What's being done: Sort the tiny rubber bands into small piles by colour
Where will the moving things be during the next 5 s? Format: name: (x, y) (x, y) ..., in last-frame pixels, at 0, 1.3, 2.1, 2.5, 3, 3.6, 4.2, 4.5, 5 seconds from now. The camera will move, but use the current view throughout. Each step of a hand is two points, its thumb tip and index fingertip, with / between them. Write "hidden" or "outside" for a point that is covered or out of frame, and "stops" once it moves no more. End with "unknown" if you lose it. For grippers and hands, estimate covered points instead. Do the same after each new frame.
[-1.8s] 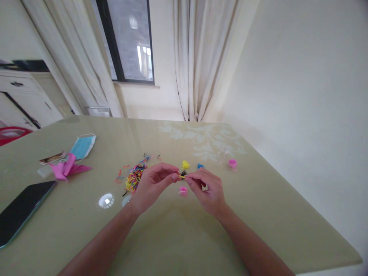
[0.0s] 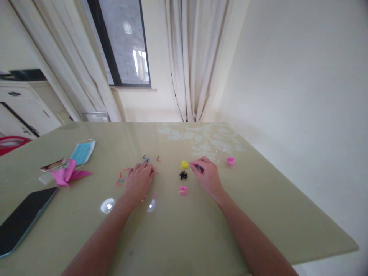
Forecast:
blue rubber band: hidden (178, 176) (194, 161) (200, 164) hidden hidden hidden hidden hidden
blue rubber band: hidden (172, 199) (172, 199) (172, 189) (172, 175) (179, 179) (179, 177) (180, 178) (199, 163)
left hand: (153, 172)/(152, 173) (177, 176)/(174, 175) (175, 181)/(175, 184) (172, 198)/(172, 199) (173, 176)/(171, 173) (177, 178)/(173, 175) (177, 176)/(176, 177) (177, 177)/(175, 181) (156, 173)/(156, 174)
right hand: (191, 163)/(188, 166) (180, 176)/(178, 178) (197, 162)/(197, 164) (202, 163)/(201, 165) (195, 162)/(193, 165) (179, 182)/(178, 178) (184, 176)/(182, 183) (185, 176)/(183, 185) (201, 162)/(200, 166)

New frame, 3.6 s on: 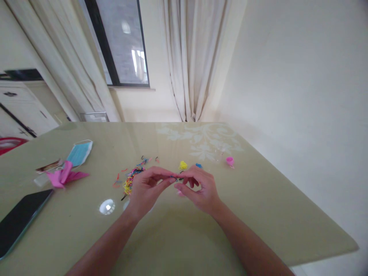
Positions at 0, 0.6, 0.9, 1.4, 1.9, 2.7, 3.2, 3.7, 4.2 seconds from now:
blue rubber band: (178, 179) (178, 178) (179, 179) (198, 163) hidden hidden hidden hidden hidden
pink rubber band: hidden hidden hidden hidden hidden (178, 177) (178, 177) (183, 185) (181, 188)
left hand: (176, 179)/(172, 175) (176, 177)/(174, 178) (176, 178)/(173, 182) (154, 174)/(155, 174) (154, 171)/(154, 173) (175, 178)/(180, 177) (175, 177)/(177, 177) (155, 172)/(157, 171) (155, 172)/(156, 174)
right hand: (177, 182)/(177, 179) (183, 176)/(181, 183) (183, 177)/(182, 186) (200, 162)/(199, 166) (202, 163)/(200, 165) (179, 179)/(177, 180) (183, 175)/(181, 180) (184, 183)/(184, 187) (181, 191)/(183, 193)

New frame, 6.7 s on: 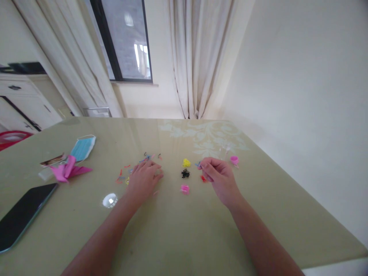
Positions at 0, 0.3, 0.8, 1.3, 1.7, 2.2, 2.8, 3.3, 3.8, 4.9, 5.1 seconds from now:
blue rubber band: (198, 164) (202, 156) (202, 161) hidden hidden hidden hidden hidden hidden hidden hidden
red rubber band: hidden hidden hidden (171, 167) (178, 176) (181, 176) (196, 166) (202, 172) (205, 176) hidden hidden
left hand: (161, 173)/(162, 170) (157, 170)/(160, 170) (162, 166)/(163, 167) (169, 165)/(168, 165) (178, 173)/(175, 175) (180, 174)/(181, 174) (155, 171)/(156, 172) (155, 169)/(154, 172) (159, 165)/(160, 167) (182, 177)/(184, 177) (179, 174)/(180, 171)
right hand: (201, 162)/(198, 170) (206, 155)/(204, 160) (204, 159)/(202, 162) (203, 157)/(201, 160) (187, 178)/(184, 171) (187, 178)/(183, 177) (199, 167)/(198, 172) (205, 170)/(205, 175) (208, 172)/(206, 176) (188, 177)/(184, 175) (189, 175)/(185, 175)

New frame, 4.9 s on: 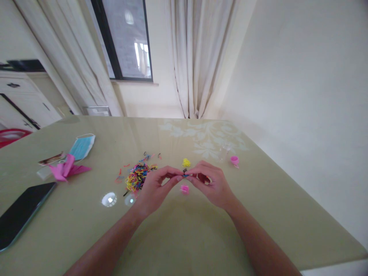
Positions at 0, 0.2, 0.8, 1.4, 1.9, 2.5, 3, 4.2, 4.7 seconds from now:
blue rubber band: (185, 176) (184, 175) (198, 159) (203, 161) hidden hidden hidden hidden hidden
blue rubber band: hidden hidden hidden hidden hidden hidden (181, 173) (198, 165) (202, 159)
left hand: (182, 177)/(184, 176) (179, 173)/(180, 170) (154, 170)/(154, 171) (154, 165)/(157, 165) (154, 162)/(158, 161) (155, 163)/(159, 163) (180, 177)/(180, 169) (160, 173)/(164, 174) (159, 172)/(165, 171)
right hand: (188, 177)/(184, 175) (189, 175)/(185, 175) (202, 161)/(199, 165) (206, 161)/(202, 162) (199, 163)/(193, 160) (192, 168)/(187, 166) (183, 175)/(181, 175) (201, 160)/(199, 170) (204, 156)/(203, 160)

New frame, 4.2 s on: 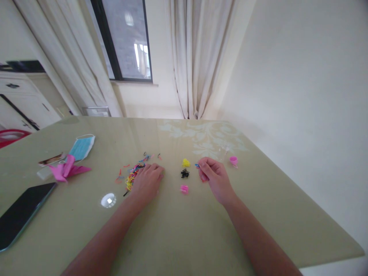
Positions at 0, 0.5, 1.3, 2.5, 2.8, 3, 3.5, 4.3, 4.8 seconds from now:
black rubber band: hidden hidden (180, 166) (200, 176) (189, 170) (187, 172) hidden hidden hidden
red rubber band: hidden hidden hidden hidden hidden hidden (173, 164) (181, 176) (194, 167)
left hand: (160, 174)/(164, 174) (159, 172)/(165, 172) (171, 164)/(171, 165) (163, 175)/(164, 177) (162, 170)/(163, 173) (163, 167)/(164, 170) (172, 166)/(171, 162) (180, 172)/(179, 176) (158, 173)/(159, 171)
right hand: (200, 160)/(199, 170) (204, 156)/(203, 161) (196, 161)/(195, 162) (205, 180)/(202, 180) (192, 173)/(190, 173) (192, 173)/(189, 174) (192, 170)/(190, 169) (185, 174)/(184, 179) (197, 166)/(194, 174)

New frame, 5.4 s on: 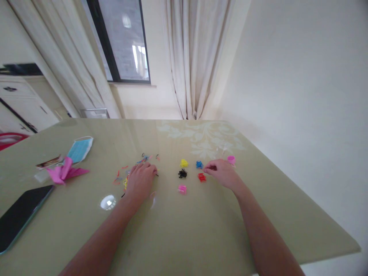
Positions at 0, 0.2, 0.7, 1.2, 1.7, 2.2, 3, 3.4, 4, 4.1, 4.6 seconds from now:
pink rubber band: hidden hidden (167, 164) (178, 175) (180, 176) (186, 170) (185, 184) hidden hidden hidden hidden
left hand: (154, 171)/(155, 175) (155, 169)/(156, 172) (166, 165)/(167, 164) (176, 173)/(176, 172) (175, 171)/(176, 173) (154, 172)/(153, 175) (153, 169)/(157, 170) (159, 168)/(163, 170) (180, 179)/(181, 174) (180, 178)/(182, 175) (178, 175)/(179, 174)
right hand: (205, 169)/(204, 173) (206, 170)/(204, 173) (207, 172)/(204, 174) (183, 177)/(183, 173) (185, 175)/(183, 178) (190, 173)/(188, 179) (189, 183)/(188, 186) (187, 180)/(186, 181) (182, 177)/(180, 178) (182, 175)/(181, 178) (185, 174)/(183, 177)

